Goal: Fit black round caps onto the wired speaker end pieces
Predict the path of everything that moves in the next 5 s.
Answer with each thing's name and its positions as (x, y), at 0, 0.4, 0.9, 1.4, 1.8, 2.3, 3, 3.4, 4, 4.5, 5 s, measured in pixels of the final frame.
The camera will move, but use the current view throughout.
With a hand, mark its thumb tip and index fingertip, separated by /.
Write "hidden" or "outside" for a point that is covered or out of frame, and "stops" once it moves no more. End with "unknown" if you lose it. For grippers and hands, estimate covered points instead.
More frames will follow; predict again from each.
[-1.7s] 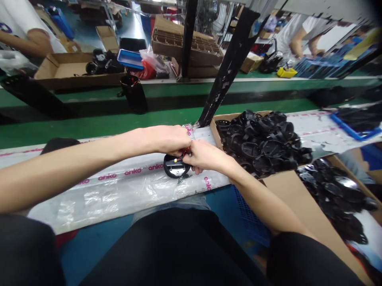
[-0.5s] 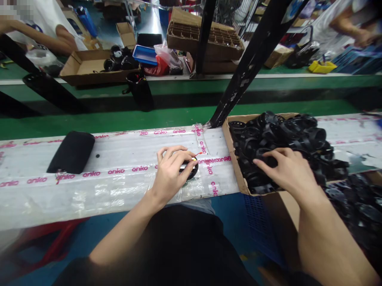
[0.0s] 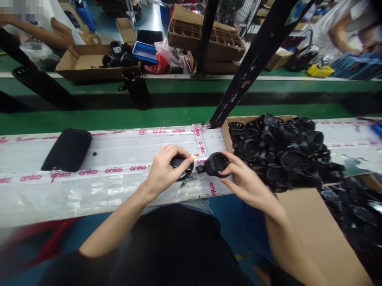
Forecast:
black round cap with strap: (216, 164) (202, 173) (216, 164) (210, 164) (211, 164) (206, 165) (207, 166) (205, 162) (206, 166) (194, 167) (186, 167)
left hand: (193, 159)/(190, 159) (194, 163)/(195, 164) (200, 163)/(200, 165) (198, 162)/(198, 164) (198, 164)/(200, 165) (192, 164)/(195, 164) (193, 166)/(193, 167) (192, 164)/(193, 167) (193, 168)/(194, 169) (190, 172)/(193, 167) (165, 174)/(177, 146)
right hand: (225, 177)/(225, 178) (199, 178)/(202, 159) (233, 153)/(206, 148) (221, 161)/(204, 148) (213, 175)/(204, 150) (206, 181)/(205, 149) (209, 187)/(201, 151) (207, 179)/(199, 151) (213, 184)/(200, 154) (195, 181)/(197, 153) (175, 185)/(197, 158)

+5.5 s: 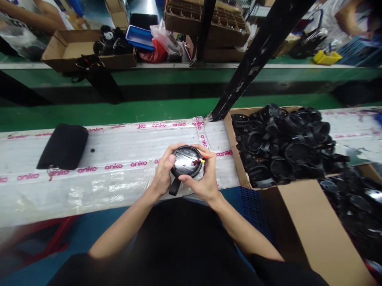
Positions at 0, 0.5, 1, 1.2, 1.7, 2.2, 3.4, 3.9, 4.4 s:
black cylindrical speaker with wires: (186, 165) (182, 163) (183, 161) (188, 160) (186, 164) (185, 171) (176, 177) (166, 155) (161, 83)
black round cap with strap: (187, 160) (182, 159) (184, 158) (188, 157) (187, 160) (185, 168) (176, 173) (164, 146) (158, 68)
black cylindrical speaker with wires: (63, 147) (63, 147) (63, 147) (63, 147) (63, 147) (63, 147) (63, 147) (55, 148) (56, 151)
left hand: (174, 156)/(183, 145) (182, 149)/(185, 147) (177, 149)/(183, 149) (175, 158)/(184, 153) (171, 159)/(179, 152) (171, 164)/(175, 155) (175, 150)/(191, 149) (91, 141)/(69, 126) (57, 156)/(21, 150)
right hand: (179, 181)/(199, 155) (184, 189)/(192, 147) (184, 185)/(188, 149) (202, 165)/(199, 148) (198, 162)/(198, 155) (198, 163)/(195, 158) (199, 165)/(196, 158) (174, 166)/(177, 145) (159, 83)/(162, 81)

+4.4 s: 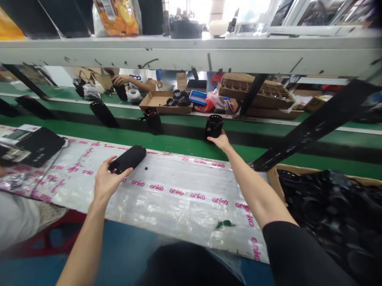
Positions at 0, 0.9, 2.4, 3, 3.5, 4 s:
black cylindrical speaker with wires: (214, 130) (231, 139) stops
black round cap with strap: (215, 120) (234, 129) stops
black cylindrical speaker with wires: (128, 160) (227, 195) (229, 197) (227, 196) (230, 198) (234, 197)
left hand: (131, 165)/(115, 155) (232, 213)/(220, 178) (229, 189)/(236, 181) (229, 181)/(228, 187) (229, 182)/(229, 186) (242, 200)/(235, 197)
right hand: (210, 128)/(212, 126) (218, 207)/(235, 178) (231, 202)/(235, 183) (229, 202)/(233, 183) (310, 209)/(312, 215) (295, 208)/(299, 211)

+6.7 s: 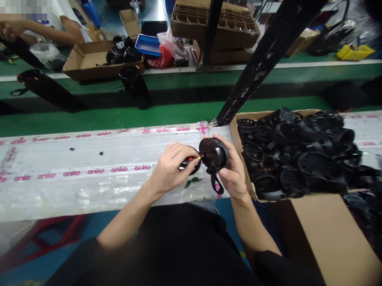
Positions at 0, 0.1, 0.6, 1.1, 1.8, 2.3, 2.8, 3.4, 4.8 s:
black round cap with strap: (213, 154) (213, 155) (211, 153) (210, 153) (210, 154) (206, 156) (198, 159) (189, 159) (187, 160)
left hand: (199, 159)/(201, 159) (198, 156)/(199, 157) (195, 160)/(204, 159) (191, 157)/(196, 156) (199, 161)/(197, 158) (193, 159)/(195, 157) (191, 159)/(193, 159) (185, 151)/(186, 143) (172, 157)/(180, 150)
right hand: (219, 169)/(212, 136) (217, 171)/(213, 136) (215, 171)/(212, 137) (210, 170)/(213, 136) (209, 173)/(217, 134) (207, 175)/(207, 140) (194, 179)/(200, 145) (182, 173)/(194, 142) (198, 166)/(199, 157)

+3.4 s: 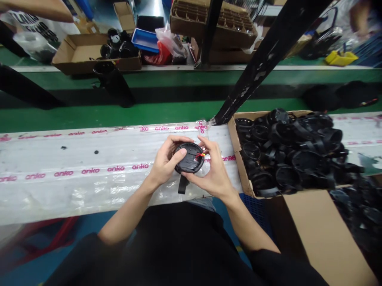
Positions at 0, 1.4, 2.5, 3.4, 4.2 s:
black cylindrical speaker with wires: (187, 160) (187, 162) (187, 162) (187, 166) (166, 85)
black round cap with strap: (190, 157) (188, 158) (188, 158) (188, 158) (164, 72)
left hand: (187, 150)/(187, 141) (173, 156)/(180, 148) (177, 151)/(188, 141) (177, 150)/(192, 146) (158, 139)/(160, 144)
right hand: (183, 172)/(195, 141) (199, 164)/(199, 156) (198, 162)/(201, 152) (183, 181)/(189, 154) (160, 85)/(164, 81)

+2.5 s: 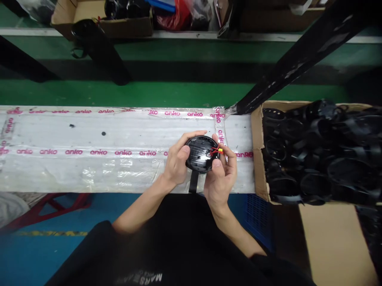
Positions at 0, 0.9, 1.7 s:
black cylindrical speaker with wires: (201, 156) (198, 160) (181, 56)
black round cap with strap: (202, 153) (201, 151) (180, 35)
left hand: (190, 144)/(204, 132) (190, 142)/(208, 138) (167, 124)/(168, 129)
right hand: (214, 158)/(218, 146) (192, 174)/(201, 145) (174, 54)/(179, 49)

